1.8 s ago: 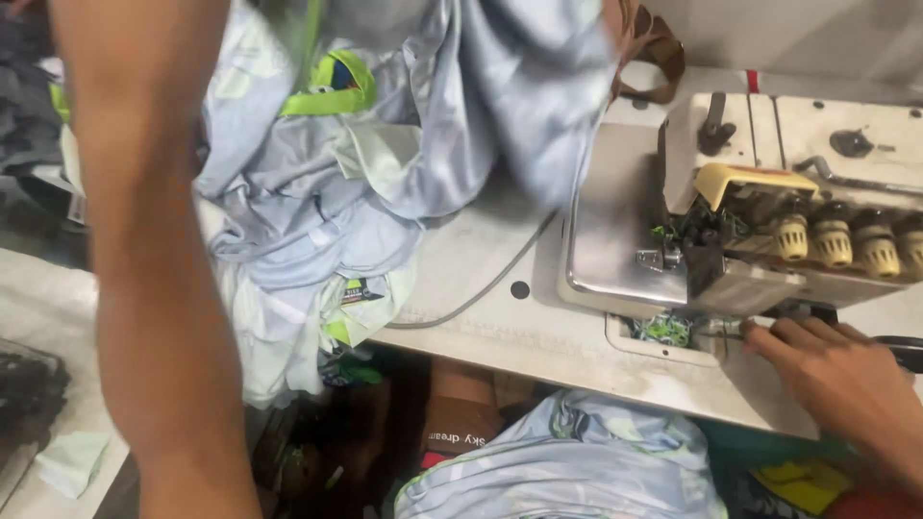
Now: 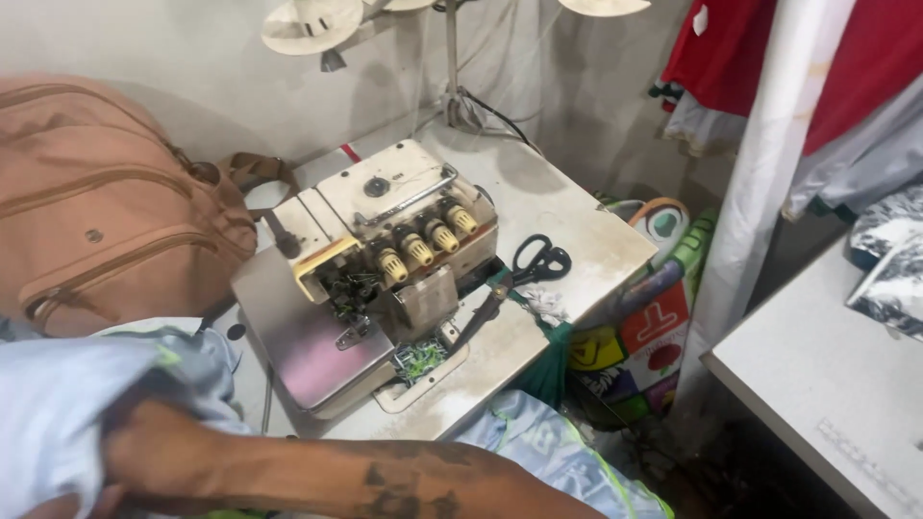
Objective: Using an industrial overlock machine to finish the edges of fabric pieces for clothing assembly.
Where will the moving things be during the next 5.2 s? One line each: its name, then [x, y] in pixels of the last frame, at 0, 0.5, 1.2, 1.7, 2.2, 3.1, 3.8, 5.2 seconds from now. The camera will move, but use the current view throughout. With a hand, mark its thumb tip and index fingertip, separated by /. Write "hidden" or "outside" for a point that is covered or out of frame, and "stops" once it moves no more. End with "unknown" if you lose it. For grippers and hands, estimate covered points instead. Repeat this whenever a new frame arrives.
light blue jersey with green collar: [87, 404] [153, 397] [97, 511] outside [156, 474] [250, 401] [240, 413] [234, 411]
right hand: [142, 501]/[151, 518] [134, 508]/[152, 483] outside [183, 496]/[176, 490] [326, 464]/[320, 462] [413, 335]/[391, 336] [402, 355]/[385, 361] [429, 402]/[420, 397]

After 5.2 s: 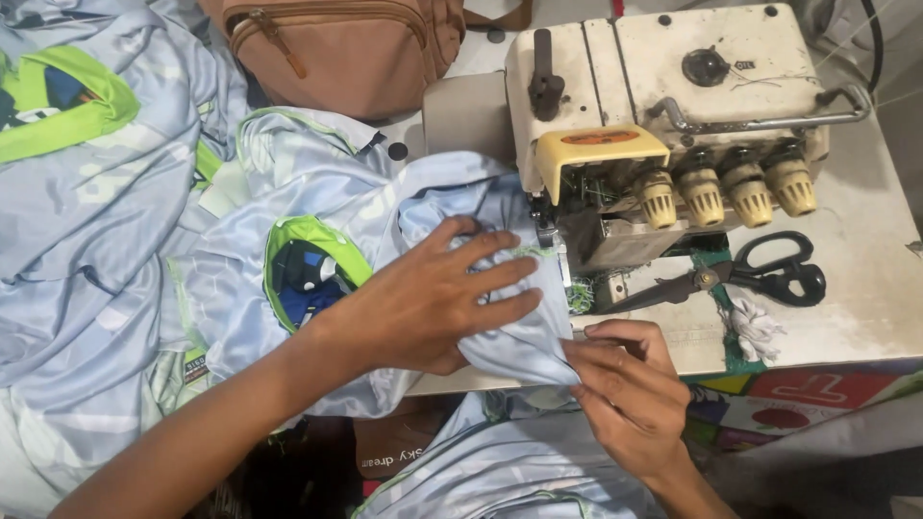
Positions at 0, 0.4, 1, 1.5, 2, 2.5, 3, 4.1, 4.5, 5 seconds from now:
light blue jersey with green collar: [368, 252] [364, 246] [350, 221] [365, 251] [341, 268] [358, 282] [383, 251] [352, 260] [375, 256] [364, 238]
left hand: [461, 348]/[529, 299] [500, 317]/[529, 220] [306, 283]/[290, 197] [420, 312]/[424, 290] [437, 378]/[380, 382] [510, 408]/[513, 308] [479, 340]/[528, 304] [489, 368]/[485, 347] [477, 301]/[516, 304] [510, 331]/[525, 232]
right hand: [568, 373]/[561, 360] [555, 308]/[554, 290] [541, 286]/[531, 277] [544, 302]/[537, 288] [491, 376]/[454, 310] [547, 360]/[536, 347] [570, 387]/[561, 380] [528, 324]/[512, 323] [561, 378]/[546, 366] [554, 307]/[553, 292]

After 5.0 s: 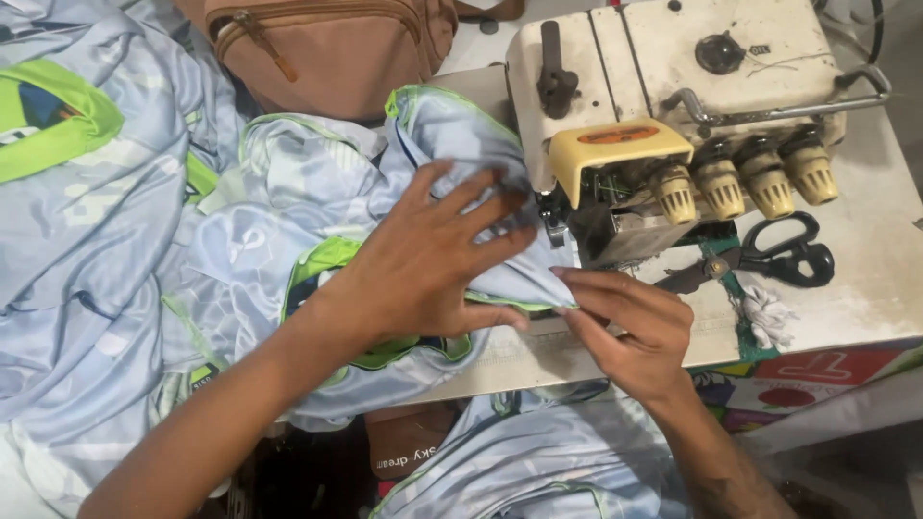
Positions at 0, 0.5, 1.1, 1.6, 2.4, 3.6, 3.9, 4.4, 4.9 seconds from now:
light blue jersey with green collar: [368, 252] [338, 238] [368, 275] [358, 298] [358, 254] [364, 254] [361, 246] [364, 279] [376, 315]
left hand: [522, 341]/[533, 238] [274, 305]/[278, 252] [419, 308]/[399, 309] [532, 460]/[510, 431] [541, 343]/[531, 228] [525, 365]/[536, 295] [517, 340]/[506, 239] [437, 354]/[407, 322] [541, 399]/[536, 290]
right hand: [565, 312]/[564, 297] [538, 297]/[535, 295] [544, 315]/[540, 300] [554, 361]/[533, 359] [564, 308]/[563, 298] [565, 359]/[562, 343] [561, 301]/[559, 289] [553, 308]/[549, 295] [575, 366]/[550, 361]

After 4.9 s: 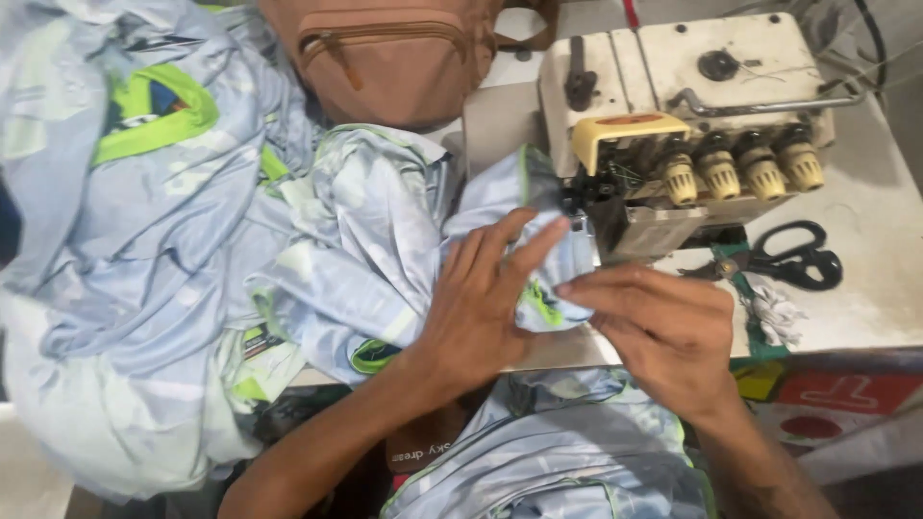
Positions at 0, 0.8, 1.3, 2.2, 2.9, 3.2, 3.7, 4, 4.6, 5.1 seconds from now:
light blue jersey with green collar: [418, 252] [416, 219] [451, 214] [419, 196] [406, 197] [424, 202] [414, 201] [407, 196] [360, 209] [364, 228]
black-handled scissors: [750, 262] [750, 262] [750, 262] [750, 262] [750, 262] [750, 262] [750, 262] [750, 262] [730, 270] [686, 310]
left hand: [555, 338]/[555, 233] [558, 285]/[543, 224] [515, 365]/[504, 271] [553, 297]/[572, 280] [569, 314]/[577, 316] [571, 311]/[573, 323] [577, 321]/[574, 267] [582, 296]/[561, 235] [505, 192]/[494, 183] [515, 284]/[497, 281]
right hand: [586, 305]/[565, 299] [587, 277]/[586, 260] [605, 277]/[586, 274] [605, 304]/[579, 304] [597, 273]/[584, 263] [623, 270]/[614, 254] [591, 298]/[580, 286] [576, 275]/[580, 258] [663, 304]/[669, 268] [618, 302]/[646, 309]

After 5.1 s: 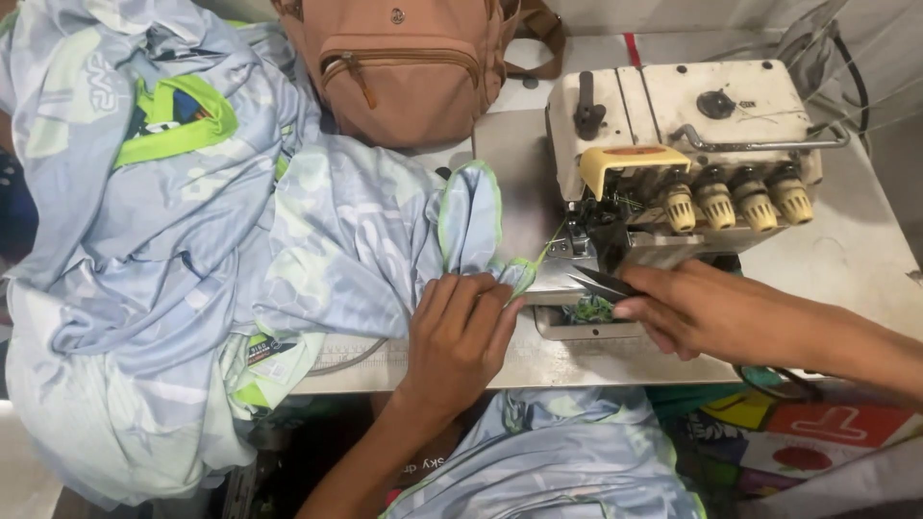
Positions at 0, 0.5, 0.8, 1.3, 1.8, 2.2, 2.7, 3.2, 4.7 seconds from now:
light blue jersey with green collar: [382, 238] [379, 243] [373, 249] [266, 187] [190, 237] [316, 311] [382, 302] [423, 288] [449, 255]
black-handled scissors: [685, 329] [680, 301] [668, 329] [742, 302] [748, 294] stops
left hand: [524, 297]/[507, 294] [523, 306]/[514, 304] [507, 331]/[439, 264] [52, 79]/outside unknown
right hand: [620, 318]/[647, 327] [573, 299]/[585, 293] [598, 329]/[617, 320] [705, 333]/[668, 296] [354, 304]/[378, 154] [379, 263]/[391, 284] [501, 324]/[487, 324] [566, 355]/[557, 351] [582, 273]/[598, 271]

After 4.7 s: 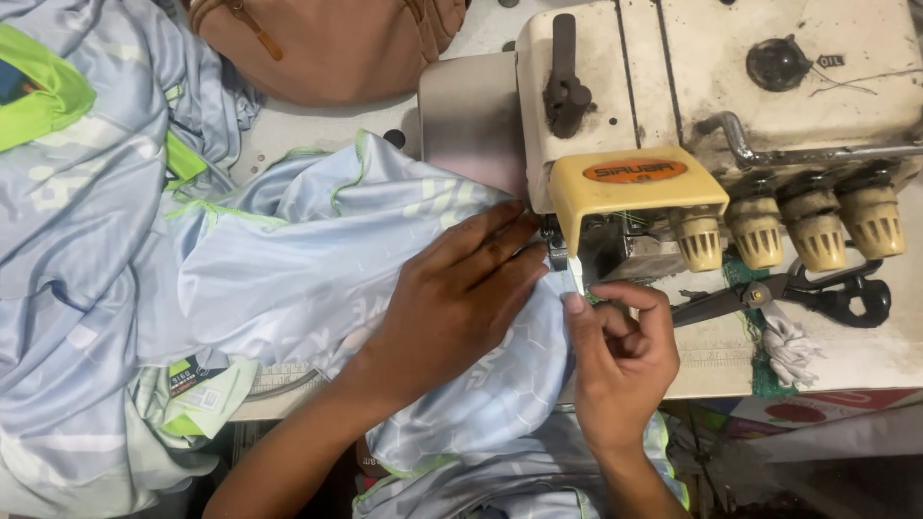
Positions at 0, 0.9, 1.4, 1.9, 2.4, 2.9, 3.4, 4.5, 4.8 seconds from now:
light blue jersey with green collar: [397, 288] [376, 294] [405, 311] [395, 301] [410, 271] [409, 304] [407, 298] [399, 287] [408, 289]
left hand: [536, 267]/[542, 253] [541, 335]/[519, 279] [369, 292]/[354, 214] [542, 324]/[537, 283] [455, 419]/[413, 348] [320, 255]/[328, 203] [554, 335]/[541, 291] [489, 350]/[495, 290] [552, 339]/[541, 305]
right hand: [573, 301]/[594, 297] [569, 337]/[595, 328] [552, 368]/[549, 396] [568, 382]/[558, 392] [575, 353]/[566, 373] [544, 390]/[527, 408] [571, 386]/[565, 410] [549, 382]/[547, 415] [567, 386]/[559, 399]

